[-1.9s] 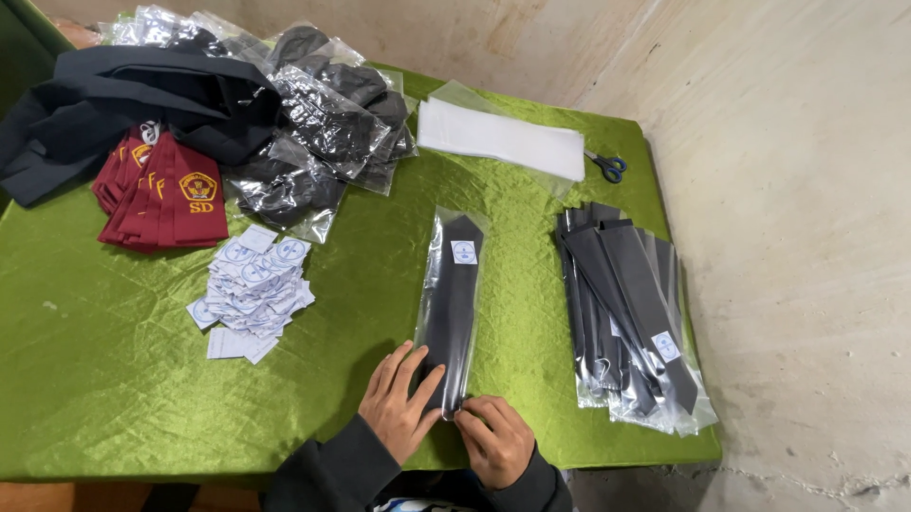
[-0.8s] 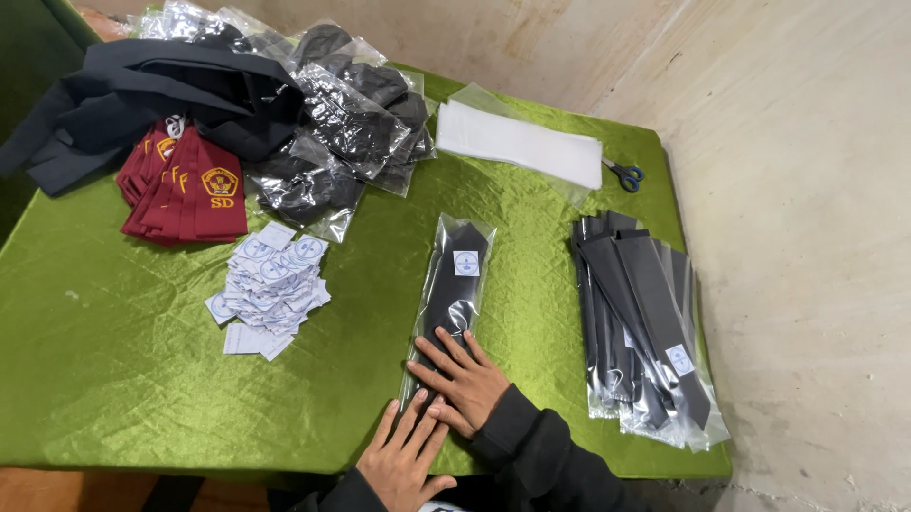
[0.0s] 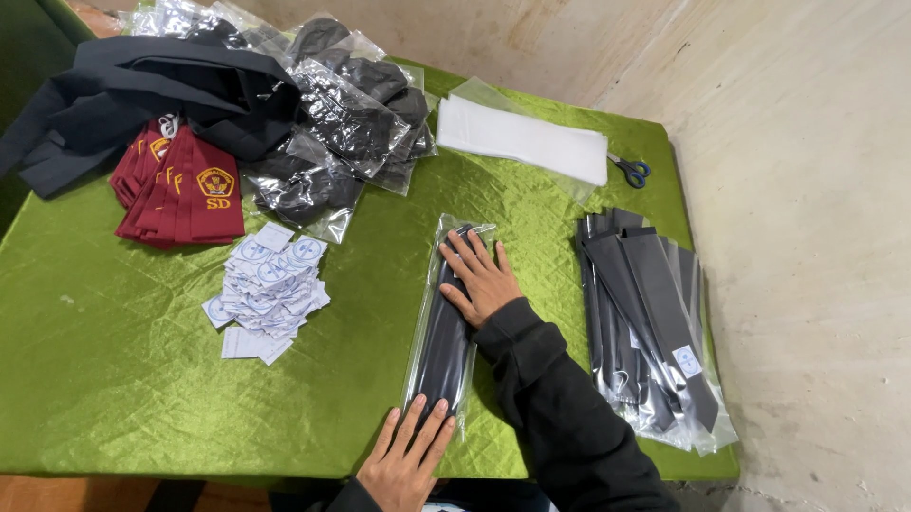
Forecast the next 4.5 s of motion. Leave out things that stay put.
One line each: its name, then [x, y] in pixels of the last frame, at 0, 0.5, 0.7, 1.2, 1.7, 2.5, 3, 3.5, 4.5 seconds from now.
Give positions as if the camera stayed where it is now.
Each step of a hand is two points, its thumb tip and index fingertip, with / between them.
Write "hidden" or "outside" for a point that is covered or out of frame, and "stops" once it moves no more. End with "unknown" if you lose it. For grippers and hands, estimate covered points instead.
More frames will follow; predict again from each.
black necktie in clear plastic sleeve: [448, 327] [448, 324] [446, 325] [451, 327] [450, 332] [451, 331] [451, 329] [452, 327] [437, 274]
left hand: [432, 442]/[453, 415] [459, 477]/[455, 419] [437, 438]/[449, 418] [440, 432]/[444, 422] [460, 451]/[454, 417] [451, 437]/[454, 403] [441, 328]/[431, 297] [444, 271]/[427, 231] [418, 261]/[411, 210]
right hand: [440, 288]/[440, 244] [449, 274]/[449, 235] [443, 289]/[443, 247] [430, 400]/[417, 354] [456, 409]/[444, 380] [452, 307]/[447, 270] [471, 268]/[498, 242] [490, 274]/[475, 247] [438, 347]/[449, 263]

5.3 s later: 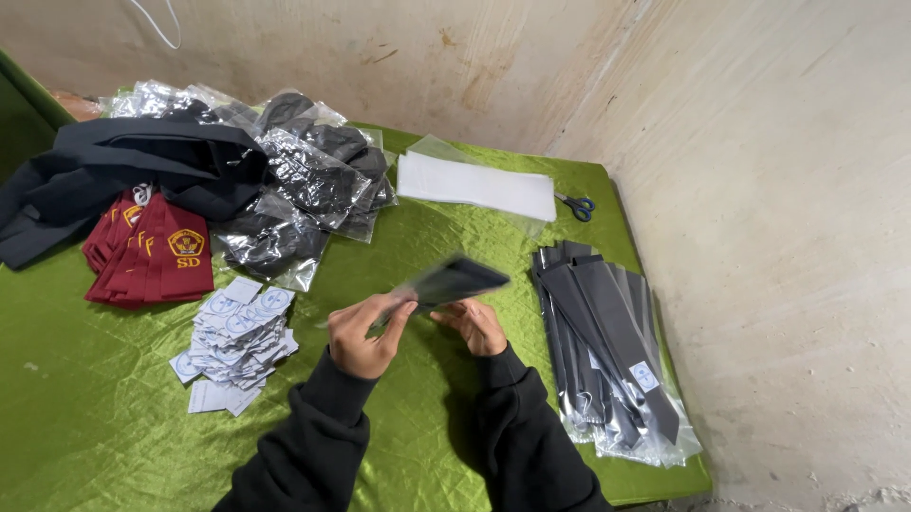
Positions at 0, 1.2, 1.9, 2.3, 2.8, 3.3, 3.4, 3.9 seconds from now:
black necktie in clear plastic sleeve: [441, 289] [432, 356] [419, 318] [419, 319] [420, 324] [439, 327] [433, 333] [434, 352]
left hand: [411, 304]/[407, 301] [433, 334]/[433, 303] [420, 308]/[416, 277] [416, 307]/[416, 280] [397, 295]/[404, 286] [423, 313]/[433, 283] [417, 305]/[408, 266] [431, 323]/[426, 291]
right hand: [477, 308]/[439, 295] [466, 291]/[460, 301] [432, 318]/[439, 337] [429, 315]/[435, 322] [441, 307]/[453, 285] [457, 300]/[445, 286] [437, 318]/[437, 297] [451, 297]/[453, 311]

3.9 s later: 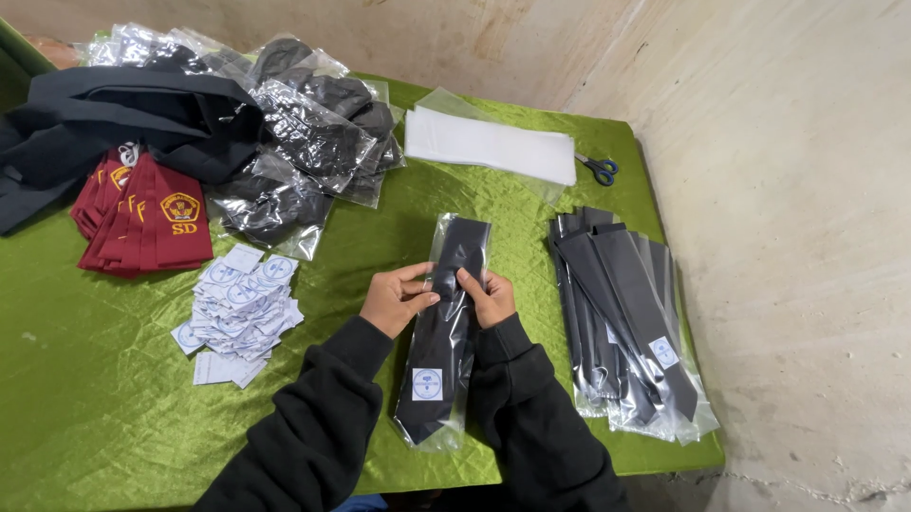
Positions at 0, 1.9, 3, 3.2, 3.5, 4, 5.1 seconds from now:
black necktie in clear plastic sleeve: [443, 327] [436, 299] [489, 323] [578, 323] [656, 314] [644, 322] [630, 327]
left hand: [439, 298]/[435, 263] outside [407, 420]/[409, 394] [390, 370]/[390, 354] [388, 371]/[392, 359] [392, 375]/[401, 366] [400, 379]/[412, 373]
right hand: [461, 270]/[462, 284] [451, 285]/[456, 275] [508, 308]/[508, 295] [597, 304]/[596, 289] [674, 290]/[674, 280] [658, 298]/[679, 268] [639, 331]/[650, 289]

